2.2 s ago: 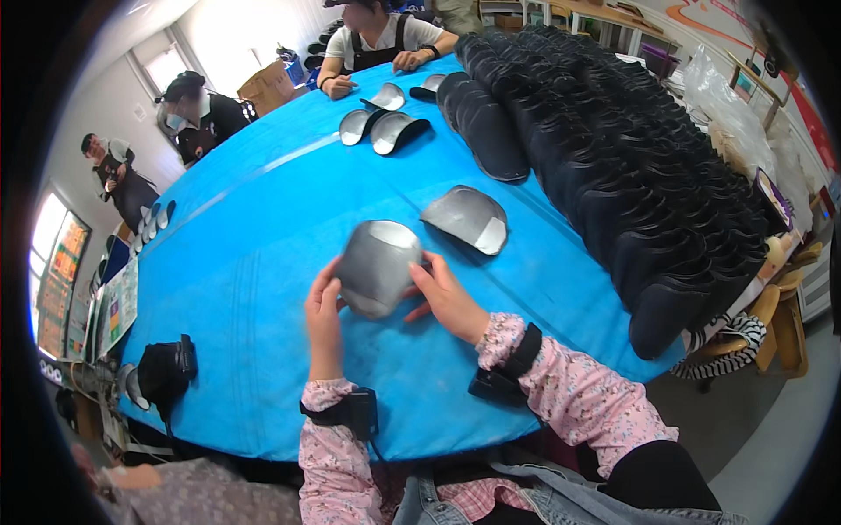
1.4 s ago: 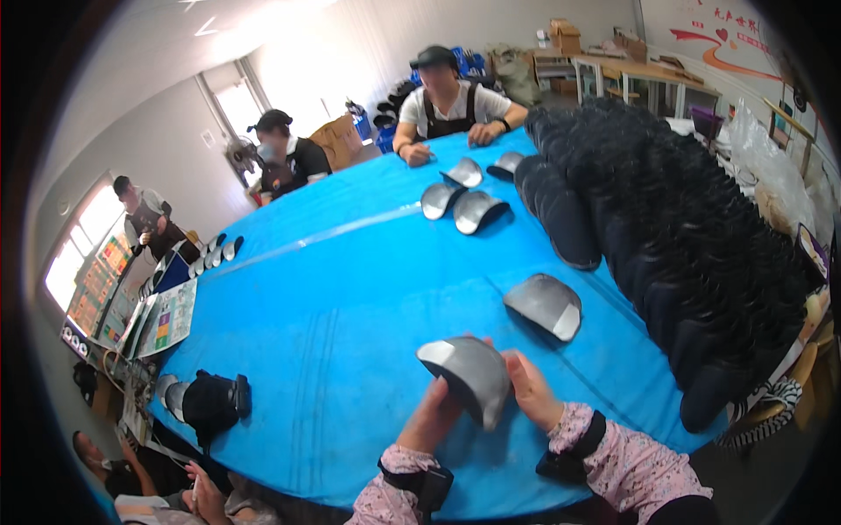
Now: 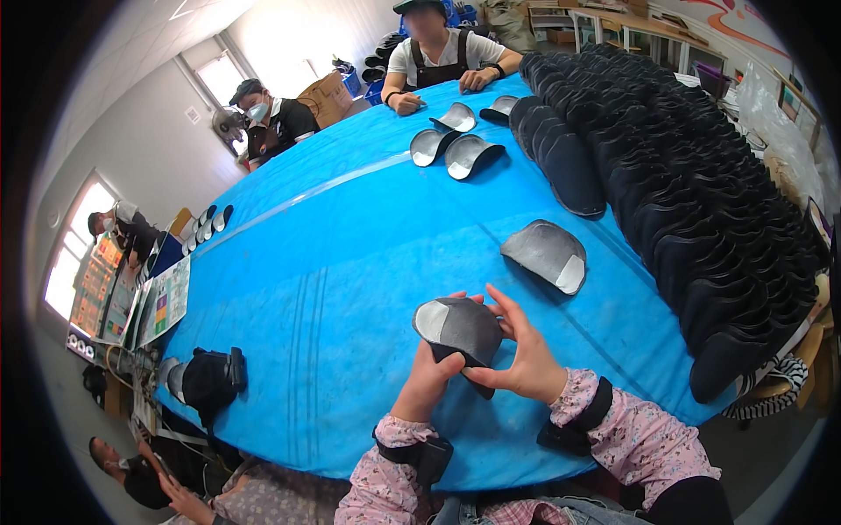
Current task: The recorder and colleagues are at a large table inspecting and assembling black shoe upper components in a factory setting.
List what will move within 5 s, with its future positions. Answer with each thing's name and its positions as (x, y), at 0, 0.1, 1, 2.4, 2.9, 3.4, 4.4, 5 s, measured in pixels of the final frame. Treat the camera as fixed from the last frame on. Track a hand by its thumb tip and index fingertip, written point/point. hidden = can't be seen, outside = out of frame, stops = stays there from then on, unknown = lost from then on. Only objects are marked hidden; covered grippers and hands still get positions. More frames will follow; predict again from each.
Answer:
curved gray and black shoe piece: (460, 333) (460, 335) (457, 329) (467, 306) (468, 312) (443, 328) (462, 290) (455, 293)
right hand: (470, 375)/(491, 285) (470, 376)/(493, 286) (465, 380)/(497, 286) (473, 342)/(505, 256) (470, 354)/(502, 262) (456, 372)/(468, 279) (488, 341)/(483, 298) (476, 350)/(479, 316)

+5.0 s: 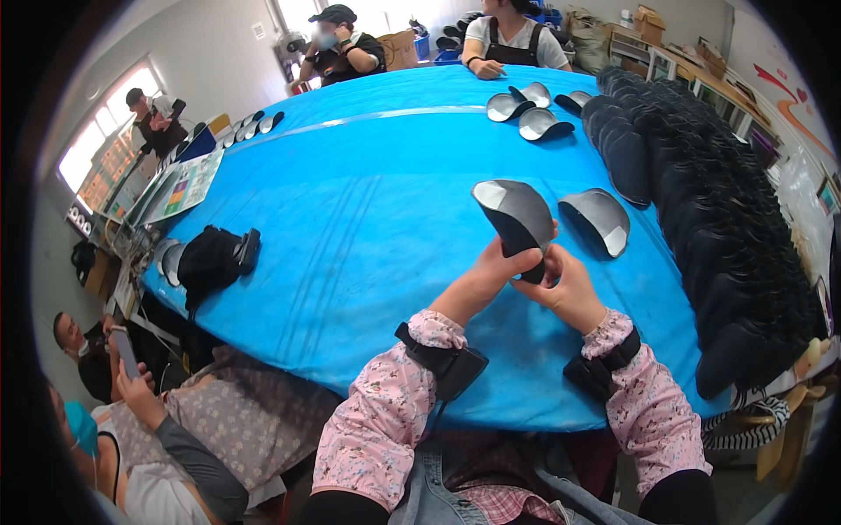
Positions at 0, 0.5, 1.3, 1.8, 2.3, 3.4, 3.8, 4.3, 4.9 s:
curved gray and black shoe piece: (518, 220) (504, 226) (521, 221) (515, 218) (519, 233) (509, 243) stops
left hand: (538, 249)/(548, 220) (518, 243)/(540, 235) (544, 248)/(552, 228) (547, 250)/(550, 225) (267, 195)/(260, 174) (269, 171)/(250, 177) unknown
right hand: (517, 282)/(527, 254) (509, 286)/(528, 279) (534, 265)/(542, 272) (535, 265)/(538, 271) (509, 263)/(525, 273) (539, 266)/(560, 270) (533, 272)/(553, 276) (545, 269)/(560, 271) (548, 273)/(561, 274)

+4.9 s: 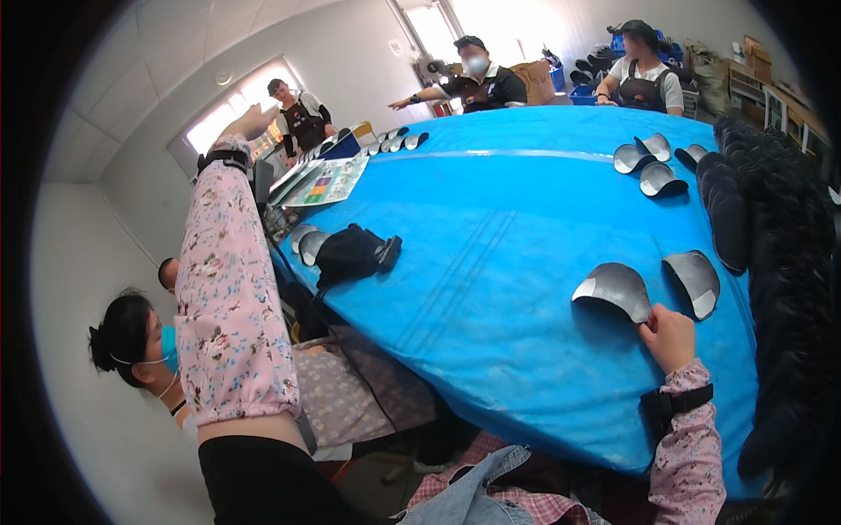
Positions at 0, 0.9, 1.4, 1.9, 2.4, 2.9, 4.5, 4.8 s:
curved gray and black shoe piece: (612, 290) (605, 295) (605, 295) (605, 295) (605, 295) (617, 265) (620, 255) (620, 255)
left hand: (284, 104)/(260, 99) (409, 313)/(399, 262) (399, 443)/(385, 401) (366, 399)/(377, 365) (582, 348)/(593, 321) (615, 253)/(620, 257) (620, 281)/(622, 283) (619, 280)/(621, 282)
right hand: (645, 321)/(656, 323) (563, 348)/(582, 303) (404, 467)/(408, 423) (668, 412)/(652, 323) (598, 324)/(627, 245) (636, 292)/(669, 260) (639, 344)/(637, 351) (639, 343)/(636, 350)

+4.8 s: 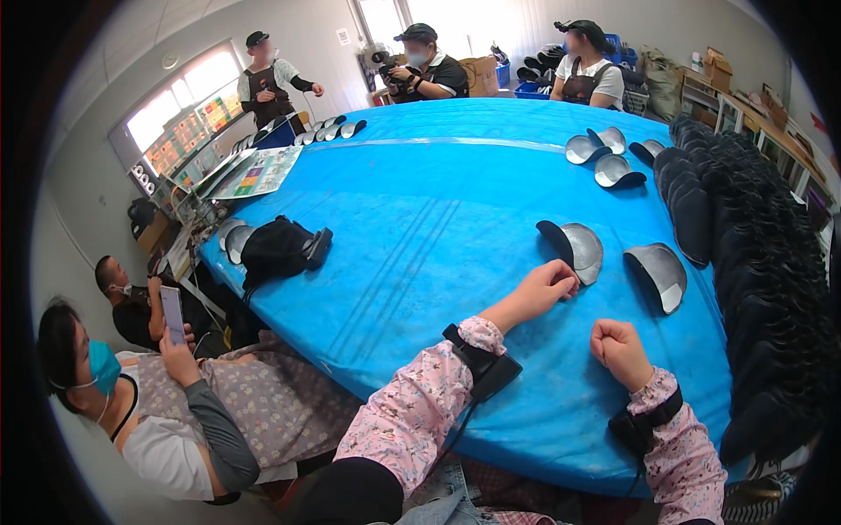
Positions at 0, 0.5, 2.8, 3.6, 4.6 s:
left hand: (574, 276)/(575, 278) (578, 276)/(579, 278) (578, 277)/(577, 278) (559, 308)/(565, 307) (540, 347)/(540, 334)

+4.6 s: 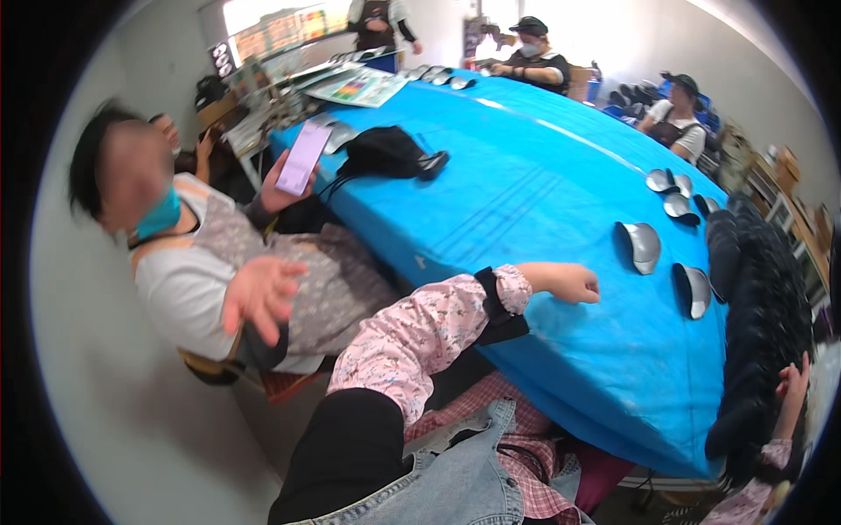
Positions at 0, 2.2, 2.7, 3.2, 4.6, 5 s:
left hand: (617, 302)/(613, 298) (543, 353)/(565, 321) outside (516, 443)/(541, 426) (564, 356)/(580, 343) (606, 282)/(611, 284)
right hand: (809, 384)/(817, 369) (653, 366)/(647, 357) (656, 369)/(650, 360) unknown

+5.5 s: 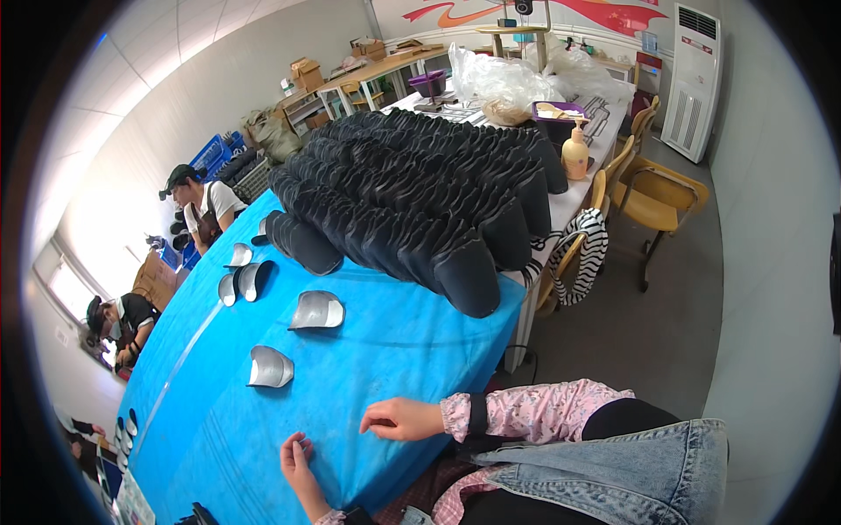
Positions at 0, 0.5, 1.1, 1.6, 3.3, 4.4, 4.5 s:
left hand: (295, 440)/(299, 433) (296, 442)/(301, 437) (310, 434)/(313, 425) (309, 433)/(312, 424) (309, 428)/(313, 421) outside unknown
right hand: (377, 431)/(368, 429) (379, 431)/(371, 429) (386, 418)/(379, 422) (384, 417)/(376, 419) (385, 412)/(379, 416) (393, 444)/(366, 433) (399, 454)/(360, 440)

